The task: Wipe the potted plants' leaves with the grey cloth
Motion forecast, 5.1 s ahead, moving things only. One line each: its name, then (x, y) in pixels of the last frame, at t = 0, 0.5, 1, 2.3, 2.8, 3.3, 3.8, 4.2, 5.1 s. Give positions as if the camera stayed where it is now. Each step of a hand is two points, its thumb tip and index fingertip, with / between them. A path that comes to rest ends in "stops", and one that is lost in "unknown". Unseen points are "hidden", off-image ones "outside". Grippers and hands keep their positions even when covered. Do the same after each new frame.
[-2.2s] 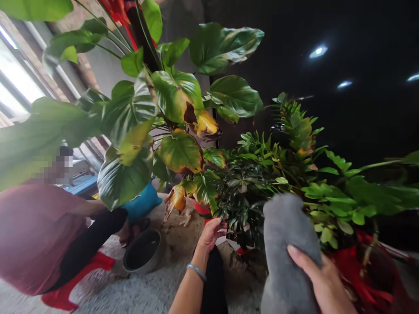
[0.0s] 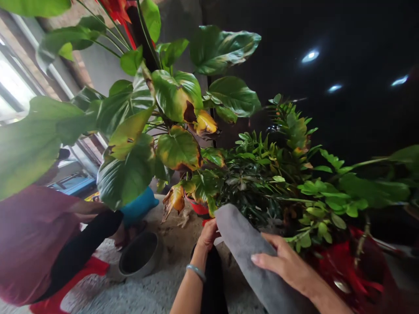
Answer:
grey cloth: (259, 260) (256, 261) (255, 262) (290, 226) (288, 250) (252, 253) (239, 243) (240, 208) (255, 246)
left hand: (224, 220)/(223, 226) (223, 219)/(221, 227) (223, 218)/(223, 225) (227, 219)/(227, 224) (211, 219)/(212, 223) (203, 204)/(201, 200) (220, 210)/(218, 200) (220, 208)/(219, 199) (217, 213)/(214, 199)
right hand: (252, 251)/(245, 246) (256, 255)/(249, 252) (259, 258)/(253, 248) (290, 219)/(290, 218) (288, 249)/(284, 247) (262, 270)/(261, 257) (235, 235)/(232, 231) (236, 206)/(235, 205) (257, 247)/(248, 237)

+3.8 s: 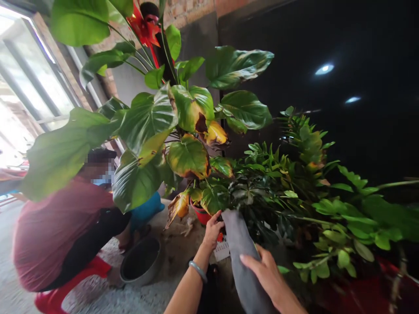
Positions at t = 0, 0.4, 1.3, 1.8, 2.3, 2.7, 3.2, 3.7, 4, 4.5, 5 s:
grey cloth: (245, 262) (249, 223) (264, 267) (272, 271) (285, 278) (284, 262) (287, 230) (309, 246) (283, 281) (283, 276) (282, 260)
left hand: (226, 221)/(224, 210) (226, 220)/(226, 210) (224, 224)/(221, 209) (236, 225)/(234, 221) (242, 232)/(237, 224) (247, 232)/(241, 227) (254, 236)/(248, 237) (237, 236)/(240, 237) (240, 236)/(239, 241) (241, 239)/(239, 242) (240, 239)/(238, 243)
right hand: (242, 252)/(239, 247) (244, 220)/(243, 218) (266, 269)/(257, 256) (280, 281)/(268, 269) (283, 270)/(278, 267) (285, 238)/(280, 237) (292, 220)/(287, 220) (307, 231)/(301, 231) (286, 269)/(279, 270) (286, 263)/(278, 261) (279, 243)/(276, 241)

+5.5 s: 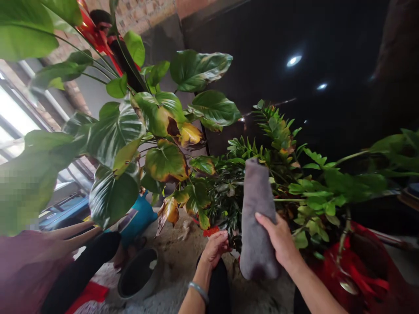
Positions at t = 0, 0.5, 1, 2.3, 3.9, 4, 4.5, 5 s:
grey cloth: (259, 222) (271, 219) (262, 254) (238, 219) (235, 259) (241, 231) (246, 241) (247, 252)
left hand: (228, 233)/(228, 236) (226, 234)/(228, 236) (226, 234)/(226, 237) (207, 222)/(204, 232) (216, 225)/(215, 230) stops
right hand: (258, 215)/(257, 214) (270, 210)/(269, 210) (260, 251)/(257, 248) (233, 215)/(234, 213) (243, 261)/(239, 244) (237, 224)/(235, 224) (247, 239)/(243, 233) (257, 256)/(251, 241)

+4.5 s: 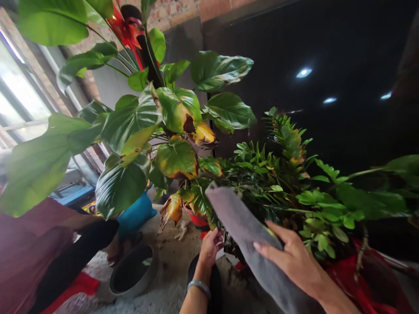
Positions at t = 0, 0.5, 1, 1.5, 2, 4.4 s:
grey cloth: (255, 247) (255, 259) (241, 275) (248, 265) (272, 263) (239, 253)
right hand: (257, 245)/(251, 238) (266, 264)/(259, 248) (255, 277)/(250, 259) (251, 265)/(249, 256) (269, 244)/(267, 245) (237, 244)/(235, 239)

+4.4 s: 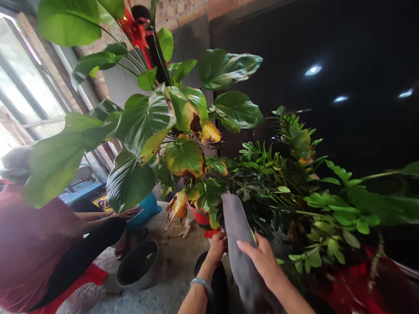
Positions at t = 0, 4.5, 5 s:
grey cloth: (244, 253) (263, 253) (271, 234)
right hand: (242, 244)/(240, 239) (260, 245)/(258, 238) (270, 224)/(268, 223)

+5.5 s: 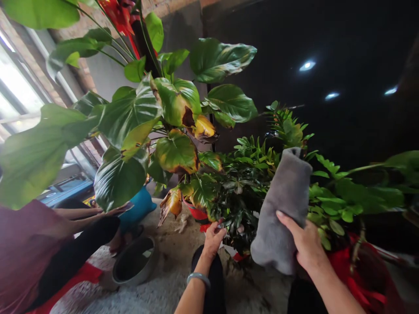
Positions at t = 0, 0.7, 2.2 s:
grey cloth: (283, 212) (263, 239) (250, 214)
right hand: (277, 215)/(277, 218) (261, 227)/(260, 230) (245, 225)/(246, 223)

